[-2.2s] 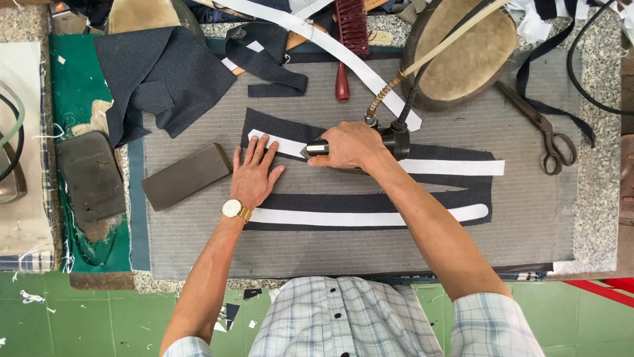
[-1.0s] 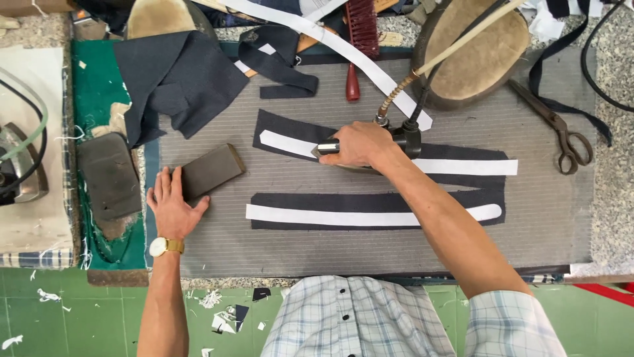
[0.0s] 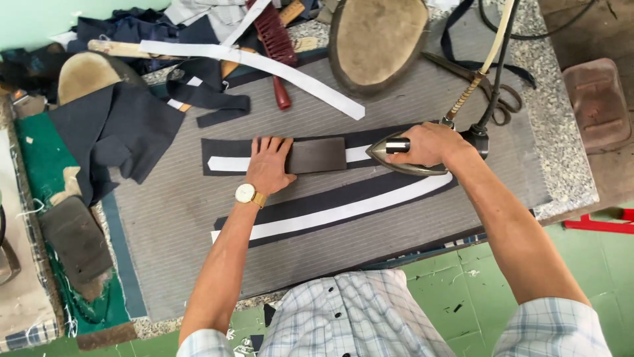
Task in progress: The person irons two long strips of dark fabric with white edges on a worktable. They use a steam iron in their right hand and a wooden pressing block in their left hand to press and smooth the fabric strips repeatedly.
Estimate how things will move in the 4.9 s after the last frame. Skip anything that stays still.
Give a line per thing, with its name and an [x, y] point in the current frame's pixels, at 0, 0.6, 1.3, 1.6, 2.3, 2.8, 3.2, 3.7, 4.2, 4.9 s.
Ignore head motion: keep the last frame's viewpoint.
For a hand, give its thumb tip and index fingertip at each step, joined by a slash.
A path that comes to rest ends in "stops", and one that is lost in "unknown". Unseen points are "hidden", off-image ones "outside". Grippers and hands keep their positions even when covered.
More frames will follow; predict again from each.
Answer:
steam iron with hoses: [426, 150] [396, 151] [387, 148] [441, 140] [513, 152] [493, 179] [380, 217] [348, 226] [417, 215] [430, 214]
rectangular wooden pressing block: [307, 156] [277, 160] [273, 162] [301, 159] [368, 148] [160, 236] [139, 251] stops
dark fabric strip with pointed white band: [349, 154] [349, 154] [349, 154] [349, 154] [349, 154] [349, 154] [349, 154] [328, 156] [326, 156] [306, 167]
left hand: [293, 178]/[291, 141] [261, 186]/[256, 148] [261, 182]/[254, 147] [286, 180]/[283, 145] [353, 172]/[348, 136] [178, 263]/[138, 257] [256, 249]/[241, 233] [239, 190]/[221, 169] [233, 201]/[217, 179] [232, 209]/[209, 188]
right hand: [386, 160]/[411, 161] [354, 170]/[370, 165] [347, 165]/[362, 154] [401, 145]/[418, 148] [477, 140]/[508, 153] [475, 169]/[492, 179] [340, 240]/[357, 225] [311, 244]/[333, 225] [384, 215]/[410, 219] [392, 215]/[413, 208]

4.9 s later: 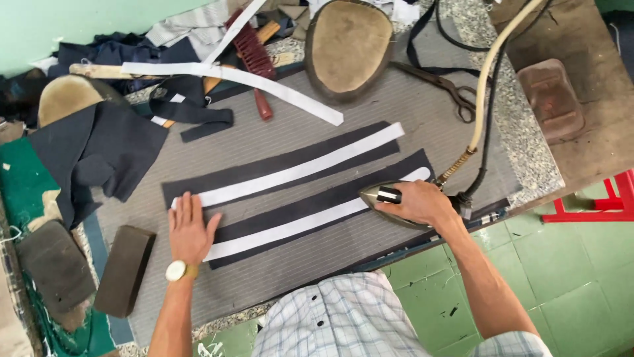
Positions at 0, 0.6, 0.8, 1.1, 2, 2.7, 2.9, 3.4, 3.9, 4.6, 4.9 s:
steam iron with hoses: [412, 202] [361, 209] [345, 208] [391, 192] [449, 166] [299, 223] [254, 239] [202, 251] [249, 242] [454, 168] [455, 166]
left hand: [221, 217]/[196, 197] [257, 250]/[240, 233] [259, 251]/[242, 235] [259, 249]/[242, 234] [255, 250]/[240, 235] [248, 256]/[230, 241] [202, 277]/[186, 268] [179, 292]/[169, 282] [213, 266]/[196, 252] [245, 253]/[231, 237] [246, 251]/[232, 237]
right hand: [377, 207]/[396, 199] [323, 231]/[334, 217] [311, 231]/[329, 220] [360, 218]/[374, 215] [426, 180]/[448, 179] [269, 257]/[285, 244] [224, 272]/[243, 260] [164, 291]/[184, 265] [209, 270]/[235, 259] [414, 177]/[431, 174] [421, 173]/[440, 169]

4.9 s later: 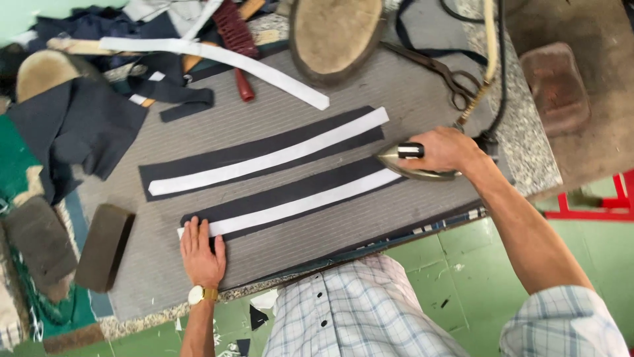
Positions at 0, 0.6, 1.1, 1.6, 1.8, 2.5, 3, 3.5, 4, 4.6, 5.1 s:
steam iron with hoses: [434, 157] [366, 183] [221, 231] [224, 229] [268, 216] [431, 160] [395, 177] [234, 223] [163, 233] [216, 223] [394, 166]
left hand: [219, 235]/[205, 220] [218, 237]/[204, 222] [183, 267]/[158, 256] [179, 266]/[156, 256] [189, 254]/[168, 242] [214, 252]/[196, 240] [187, 268]/[175, 260] [155, 275]/[140, 271] [154, 274]/[138, 270] [148, 274]/[137, 270] [153, 272]/[139, 271]
right hand: [398, 163]/[420, 159] [325, 206]/[335, 191] [172, 269]/[196, 239] [177, 260]/[203, 242] [226, 239]/[247, 230] [395, 167]/[413, 159] [366, 181]/[373, 171] [190, 252]/[212, 230] [119, 257]/[147, 238] [174, 247]/[195, 232] [352, 172]/[364, 162]

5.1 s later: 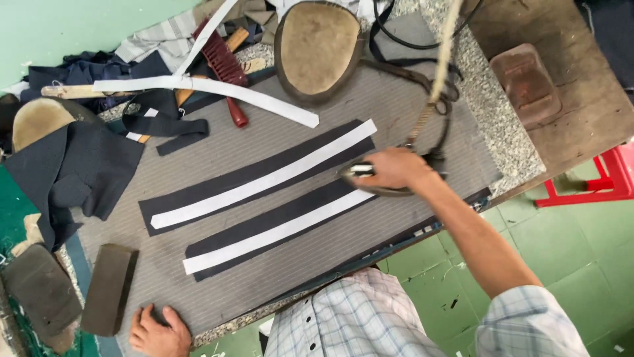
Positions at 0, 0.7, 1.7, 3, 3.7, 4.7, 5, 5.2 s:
steam iron with hoses: [392, 172] [403, 173] [174, 274] [370, 197] [316, 226] [447, 151] stops
rectangular wooden pressing block: [110, 290] [110, 290] [110, 290] [262, 236] [217, 261] stops
left hand: [164, 306]/[149, 307] [163, 311]/[148, 309] [168, 310]/[150, 307] [270, 255]/[263, 218] [219, 277]/[214, 242] [227, 278]/[213, 240] stops
right hand: [354, 182]/[363, 171] [379, 176]/[393, 163] [131, 306]/[159, 290] [339, 217]/[359, 209] [289, 275]/[288, 243] [416, 174]/[427, 172] [415, 172]/[431, 165] [413, 174]/[429, 167]

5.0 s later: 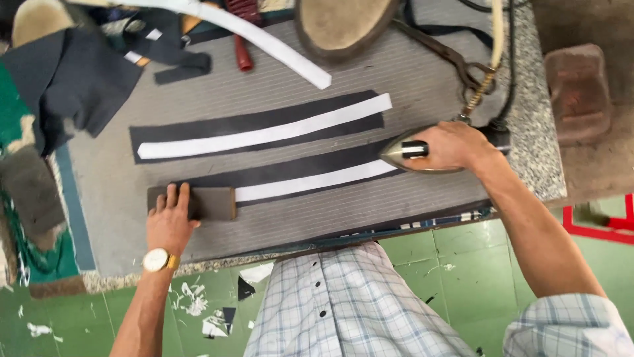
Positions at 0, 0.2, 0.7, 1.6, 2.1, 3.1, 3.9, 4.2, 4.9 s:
steam iron with hoses: [444, 149] [438, 149] [325, 186] [275, 199] [399, 165] [440, 155] [289, 188] stops
rectangular wooden pressing block: [192, 203] [190, 205] [189, 204] [187, 203] [188, 204] [190, 205] [179, 205] [187, 202] [187, 203]
left hand: [198, 223]/[184, 185] [199, 223]/[184, 185] [196, 225]/[185, 186] [196, 225]/[183, 183] [196, 225]/[182, 185] [197, 224]/[183, 186] [200, 196]/[179, 159] [192, 226]/[184, 188] [197, 223]/[189, 185]
right hand: [403, 164]/[424, 160] [400, 165]/[421, 162] [277, 208]/[292, 201] [224, 228]/[253, 210] [347, 170]/[373, 179] [394, 166]/[410, 162] [240, 212]/[262, 197] [240, 215]/[254, 182] [242, 211]/[266, 193]

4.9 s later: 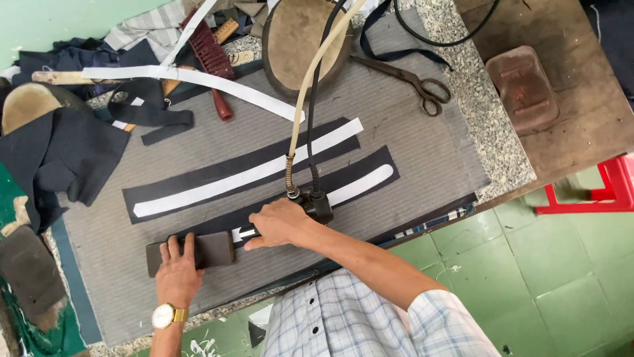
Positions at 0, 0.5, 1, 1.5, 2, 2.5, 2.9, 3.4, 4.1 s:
steam iron with hoses: [287, 218] [332, 204] [414, 154] [398, 163] [300, 209] [210, 237] [177, 247] [252, 230] [412, 168]
rectangular wooden pressing block: [190, 253] [188, 254] [189, 255] [195, 253] [196, 253] [112, 251] [110, 257] stops
left hand: [202, 271]/[189, 235] [202, 272]/[187, 235] [201, 273]/[185, 234] [202, 270]/[190, 232] [198, 272]/[192, 234] [128, 260]/[81, 260] [109, 290]/[92, 292] [161, 289]/[146, 286] [168, 290]/[147, 285]
right hand: [246, 249]/[265, 228] [302, 234]/[312, 224] [389, 179]/[401, 170] [373, 187]/[379, 169] [264, 237]/[275, 223] [174, 270]/[194, 255] [137, 277]/[160, 260] [217, 258]/[232, 249] [383, 169]/[408, 169]

